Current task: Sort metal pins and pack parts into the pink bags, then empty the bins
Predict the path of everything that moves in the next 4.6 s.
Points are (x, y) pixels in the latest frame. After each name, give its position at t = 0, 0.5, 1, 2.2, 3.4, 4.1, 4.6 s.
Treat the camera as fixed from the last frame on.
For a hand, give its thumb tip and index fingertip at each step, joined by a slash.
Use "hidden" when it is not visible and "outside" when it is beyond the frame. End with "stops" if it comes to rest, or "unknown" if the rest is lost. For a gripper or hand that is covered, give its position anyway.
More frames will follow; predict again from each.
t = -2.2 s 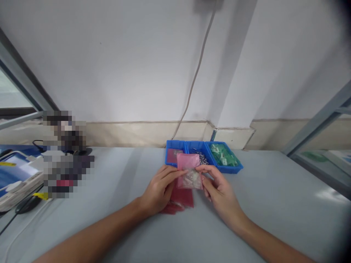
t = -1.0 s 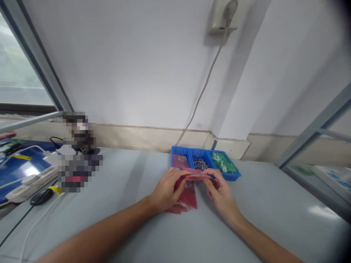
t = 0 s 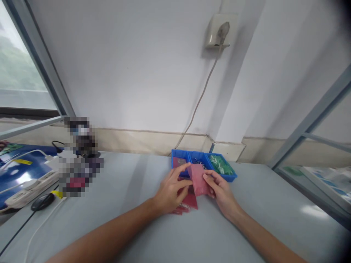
left hand: (185, 186)/(195, 184) (185, 186)/(193, 187) (186, 186)/(194, 185) (188, 185)/(196, 179) (181, 187)/(194, 176) (188, 183)/(189, 182) (189, 187)/(189, 192)
right hand: (203, 174)/(202, 175) (201, 175)/(201, 176) (201, 175)/(200, 178) (203, 180)/(202, 177) (203, 181)/(200, 179) (201, 182)/(198, 184) (202, 179)/(200, 175)

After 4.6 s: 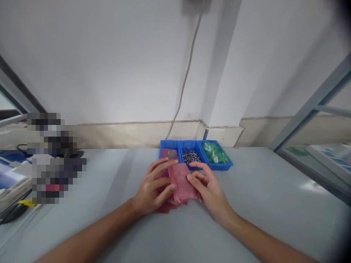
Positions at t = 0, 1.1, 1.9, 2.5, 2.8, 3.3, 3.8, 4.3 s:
pink bag of metal parts: (183, 182) (168, 154) stops
left hand: (173, 184)/(174, 189) (169, 169)/(170, 156) (169, 167)/(170, 160) (170, 169)/(171, 161) (170, 169)/(171, 162) (170, 170)/(171, 163) (168, 169)/(170, 160) (169, 176)/(176, 171)
right hand: (189, 173)/(189, 168) (189, 174)/(184, 169) (184, 177)/(182, 174) (184, 178)/(180, 176) (184, 182)/(179, 176) (181, 185)/(177, 173) (183, 184)/(185, 177) (182, 181)/(185, 170)

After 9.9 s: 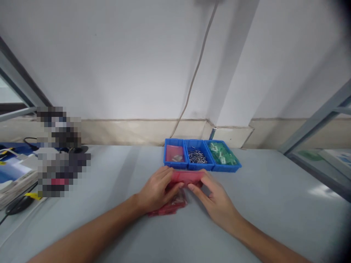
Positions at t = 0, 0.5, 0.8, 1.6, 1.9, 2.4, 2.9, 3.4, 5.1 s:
left hand: (181, 185)/(179, 185) (183, 187)/(183, 183) (183, 186)/(182, 184) (183, 187)/(182, 184) (183, 187)/(184, 184) (182, 188)/(184, 185) (183, 189)/(185, 184) (183, 189)/(185, 184) (185, 192)/(186, 183)

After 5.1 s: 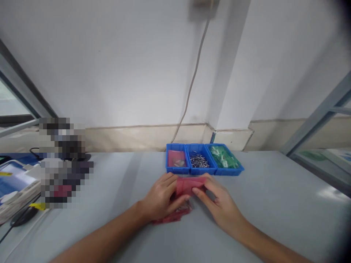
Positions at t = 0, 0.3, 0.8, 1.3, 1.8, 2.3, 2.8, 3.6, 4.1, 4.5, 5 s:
pink bag of metal parts: (190, 185) (194, 178) (191, 177) (187, 180) (192, 185) (191, 176) (192, 187) (193, 182) (191, 171) (188, 175) (195, 184)
left hand: (189, 197)/(189, 187) (185, 194)/(185, 174) (176, 186)/(190, 178) (173, 180)/(184, 180) (186, 193)/(181, 192) (178, 186)/(188, 181) (180, 186)/(186, 177) (184, 192)/(186, 191) (176, 187)/(189, 177) (176, 180)/(185, 175) (181, 185)/(183, 168)
right hand: (197, 187)/(197, 195) (198, 182)/(194, 182) (199, 181)/(197, 169) (198, 184)/(193, 180) (200, 179)/(202, 179) (200, 177)/(196, 183) (200, 177)/(199, 171) (201, 175)/(202, 184) (206, 173)/(198, 178) (198, 181)/(195, 177) (201, 176)/(202, 182)

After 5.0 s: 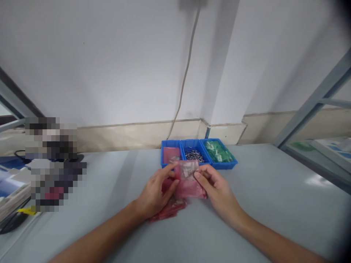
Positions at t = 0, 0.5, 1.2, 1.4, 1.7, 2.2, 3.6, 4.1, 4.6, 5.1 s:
pink bag of metal parts: (189, 180) (176, 158) (171, 154) stops
pink bag of metal parts: (173, 202) (173, 202) (173, 202) (173, 202) (173, 202) (170, 195) (175, 176) (176, 180) (179, 184) (183, 184)
left hand: (175, 182)/(177, 165) (172, 172)/(173, 158) (175, 172)/(172, 155) (175, 172)/(172, 155) (174, 172)/(174, 163) (171, 170)/(174, 162) (171, 175)/(181, 165) (177, 178)/(180, 161) (172, 177)/(182, 172) (177, 188)/(181, 185)
right hand: (195, 171)/(196, 177) (194, 173)/(194, 164) (193, 172)/(192, 168) (193, 173)/(192, 168) (190, 178)/(187, 178) (181, 193)/(175, 187) (197, 193)/(183, 188) (203, 200)/(185, 192) (198, 196)/(186, 184) (192, 181)/(189, 176)

